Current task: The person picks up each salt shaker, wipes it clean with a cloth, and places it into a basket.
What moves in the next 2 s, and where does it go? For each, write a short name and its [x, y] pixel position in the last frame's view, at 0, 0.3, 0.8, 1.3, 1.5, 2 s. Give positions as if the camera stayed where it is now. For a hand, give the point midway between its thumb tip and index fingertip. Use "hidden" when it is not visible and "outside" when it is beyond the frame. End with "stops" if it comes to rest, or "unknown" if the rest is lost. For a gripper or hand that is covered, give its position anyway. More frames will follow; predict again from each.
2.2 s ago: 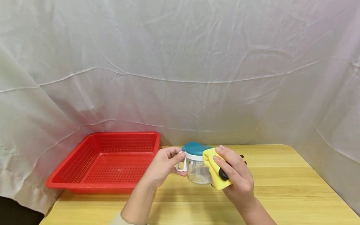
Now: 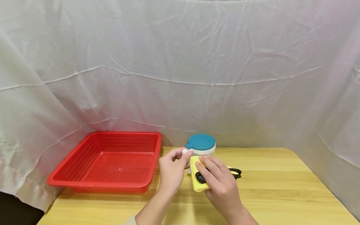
glass salt shaker with teal lid: [201, 149] [195, 146] [194, 146] [200, 148] [194, 145] [199, 149]
yellow cloth with black trim: [201, 174] [197, 176] [207, 169] [200, 176] [199, 176] [215, 166]
left hand: [191, 150] [185, 146] [184, 145] [189, 148] [182, 144] [186, 146]
right hand: [201, 167] [197, 170] [208, 163] [200, 168] [198, 169] [215, 158]

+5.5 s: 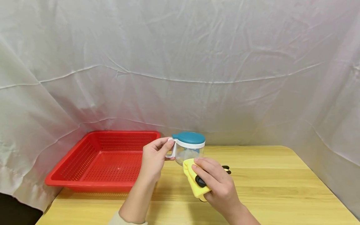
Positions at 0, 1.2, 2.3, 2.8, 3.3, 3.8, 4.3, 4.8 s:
glass salt shaker with teal lid: [189, 149] [190, 156] [192, 153] [185, 150] [194, 153] [194, 151] [190, 151] [194, 151]
yellow cloth with black trim: [196, 178] [211, 172] [199, 176] [205, 173] [204, 173] [198, 176] [211, 167] [208, 168]
left hand: [175, 140] [178, 144] [181, 144] [173, 139] [183, 144] [185, 145] [178, 142] [183, 144]
right hand: [195, 171] [208, 165] [197, 170] [203, 166] [202, 166] [197, 168] [210, 159] [208, 161]

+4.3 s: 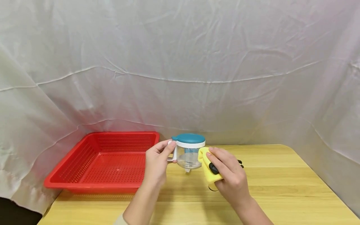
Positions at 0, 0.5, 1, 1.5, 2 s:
glass salt shaker with teal lid: [190, 151] [193, 151] [197, 150] [195, 152] [192, 154]
yellow cloth with black trim: [210, 166] [208, 168] [198, 175] [210, 166] [215, 165]
left hand: [177, 142] [182, 144] [189, 149] [185, 146] [180, 143]
right hand: [210, 158] [207, 161] [198, 167] [210, 158] [215, 156]

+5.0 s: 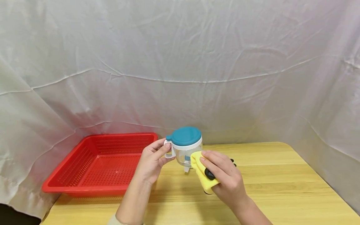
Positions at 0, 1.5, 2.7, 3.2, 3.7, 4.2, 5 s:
glass salt shaker with teal lid: [187, 146] [190, 156] [184, 149] [185, 154] [184, 153] [189, 157] [192, 161]
yellow cloth with black trim: [204, 171] [213, 169] [201, 176] [213, 166] [209, 163] [212, 160] [214, 160]
left hand: [172, 142] [176, 147] [170, 143] [171, 146] [169, 145] [174, 147] [177, 151]
right hand: [202, 164] [210, 161] [197, 171] [211, 157] [211, 156] [213, 154] [214, 153]

